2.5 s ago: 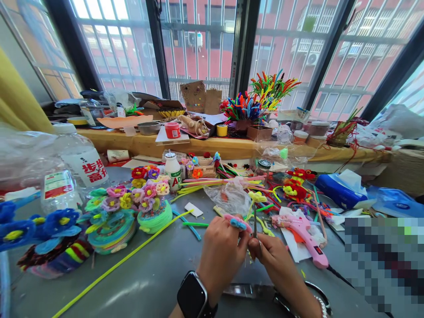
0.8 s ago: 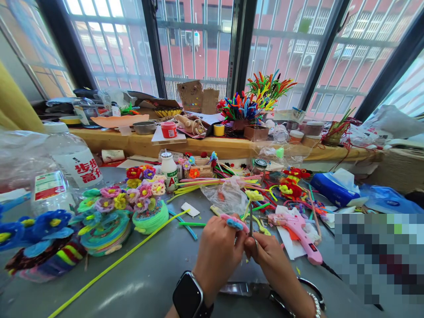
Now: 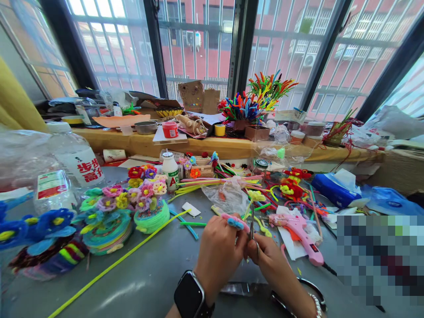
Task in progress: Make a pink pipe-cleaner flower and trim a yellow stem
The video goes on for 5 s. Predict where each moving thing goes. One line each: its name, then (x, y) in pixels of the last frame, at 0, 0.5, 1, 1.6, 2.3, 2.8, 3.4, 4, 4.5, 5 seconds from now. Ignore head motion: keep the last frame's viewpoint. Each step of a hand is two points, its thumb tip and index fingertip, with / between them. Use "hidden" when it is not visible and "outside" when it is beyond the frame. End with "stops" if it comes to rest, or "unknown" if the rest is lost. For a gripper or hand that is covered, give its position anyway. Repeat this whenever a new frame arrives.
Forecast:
small metal scissors: (252, 230) (250, 267) (232, 287) (248, 267) (275, 227) (276, 225) (253, 230) stops
pink and blue pipe-cleaner flower: (235, 222) (231, 215) (232, 217) (231, 217) (245, 233) (246, 232) (235, 223) (240, 228) (238, 226) (238, 224)
yellow pipe-cleaner flower with stem: (256, 196) (241, 197) (243, 201) (244, 200) (270, 211) (266, 208) (248, 195) (256, 199) (250, 198) (255, 198)
left hand: (242, 228)/(242, 233) (227, 222)/(229, 229) (228, 224)/(231, 229) (228, 224)/(231, 228) (249, 231)/(246, 237) (250, 234)/(248, 237) (241, 227)/(241, 229) (245, 232)/(245, 234) (244, 231)/(242, 235) (244, 229)/(243, 232)
right hand: (248, 240)/(246, 261) (236, 300)/(221, 287) outside (240, 308)/(219, 295) (259, 222)/(256, 224) (257, 224)/(256, 224) (243, 241)/(237, 246) (247, 246)/(244, 258) (243, 243)/(247, 265) (249, 247)/(242, 256)

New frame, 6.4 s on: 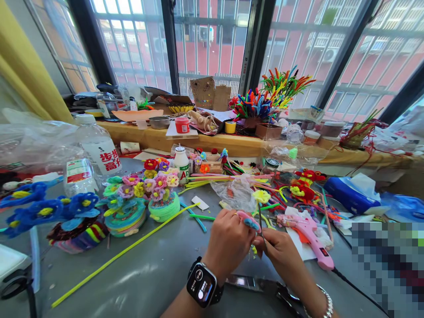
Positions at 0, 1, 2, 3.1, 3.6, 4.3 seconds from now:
small metal scissors: (261, 229) (281, 225) (256, 238) (263, 239) (243, 262) (245, 254)
pink and blue pipe-cleaner flower: (248, 221) (247, 220) (222, 208) (213, 198) stops
yellow pipe-cleaner flower with stem: (262, 197) (273, 210) (244, 204) (233, 192) (230, 192) (228, 190)
left hand: (251, 226)/(250, 227) (255, 230)/(254, 235) (244, 211)/(238, 196) (238, 202)/(226, 194) (234, 200)/(225, 194) (232, 198)/(224, 193)
right hand: (254, 233)/(262, 260) (265, 220)/(261, 222) (239, 246)/(236, 251) (269, 251)/(236, 256) (259, 300)/(232, 312) (263, 287)/(237, 310)

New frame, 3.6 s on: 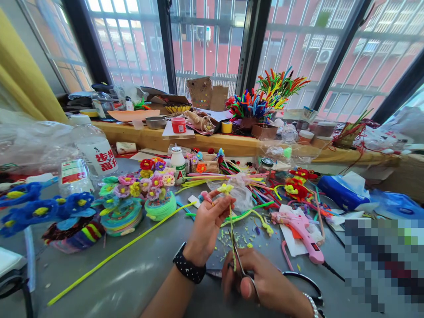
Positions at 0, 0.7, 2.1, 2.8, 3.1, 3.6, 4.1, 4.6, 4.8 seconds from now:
small metal scissors: (237, 256) (238, 248) (238, 250) (244, 247) (244, 240) (232, 257) (235, 250) (237, 246) (237, 246)
yellow pipe-cleaner flower with stem: (225, 190) (223, 188) (226, 189) (215, 185) (216, 185) (223, 187) (220, 183) (216, 183) (215, 183)
left hand: (228, 198)/(220, 192) (226, 196)/(219, 191) (230, 198)/(222, 192) (219, 193)/(212, 190) (219, 193)/(214, 190) (226, 195)/(220, 192) (227, 196)/(220, 191) (223, 195)/(217, 192) (223, 195)/(217, 191)
right hand: (249, 289)/(226, 303) (253, 277)/(231, 301) (246, 272)/(231, 302) (238, 259)/(240, 292) (250, 259)/(231, 275) (235, 287)/(232, 300) (242, 273)/(236, 305) (234, 265)/(242, 297) (241, 266)/(240, 298)

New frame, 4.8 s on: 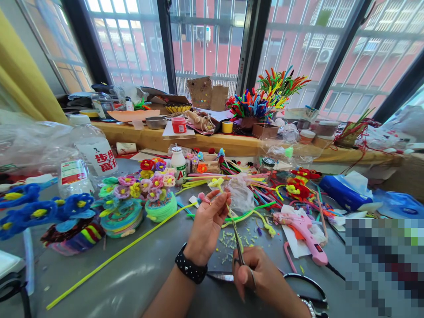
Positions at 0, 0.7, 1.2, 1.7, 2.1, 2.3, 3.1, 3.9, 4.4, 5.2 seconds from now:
yellow pipe-cleaner flower with stem: (216, 184) (227, 185) (224, 185) (226, 186) (230, 187) (224, 184) (225, 185) (219, 184) (223, 186) (223, 186)
left hand: (224, 196)/(218, 192) (231, 199)/(223, 196) (228, 197)/(219, 193) (230, 198)/(222, 195) (233, 200)/(225, 195) (227, 197)/(221, 194) (230, 199)/(227, 196) (223, 196)/(223, 194) (228, 199)/(225, 196) (227, 198)/(225, 196)
right hand: (244, 270)/(243, 303) (247, 284)/(233, 301) (234, 273)/(238, 303) (248, 275)/(231, 298) (238, 279)/(237, 302) (233, 266)/(241, 301) (245, 287)/(232, 305) (250, 271)/(232, 298) (236, 277)/(236, 303) (244, 283)/(233, 310)

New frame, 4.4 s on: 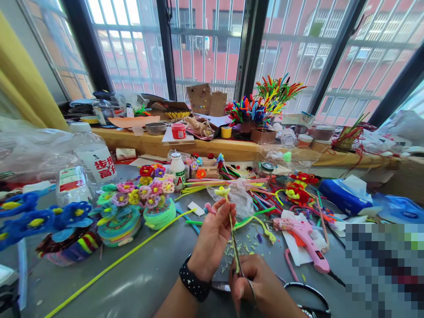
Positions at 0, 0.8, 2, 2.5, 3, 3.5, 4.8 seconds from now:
small metal scissors: (237, 260) (236, 262) (236, 257) (247, 249) (237, 259) (240, 257) (266, 243)
yellow pipe-cleaner flower with stem: (223, 193) (222, 192) (214, 192) (211, 190) (224, 193) (223, 193) (224, 186)
left hand: (227, 206)/(225, 202) (226, 205)/(225, 202) (219, 204)/(219, 200) (217, 203)/(216, 199) (228, 207)/(226, 203) (228, 206)/(225, 203) (236, 209)/(228, 201)
right hand: (236, 288)/(237, 315) (245, 294)/outside (233, 282)/outside (264, 276)/(233, 306) (246, 296)/outside (238, 284)/outside (246, 244)/(241, 261)

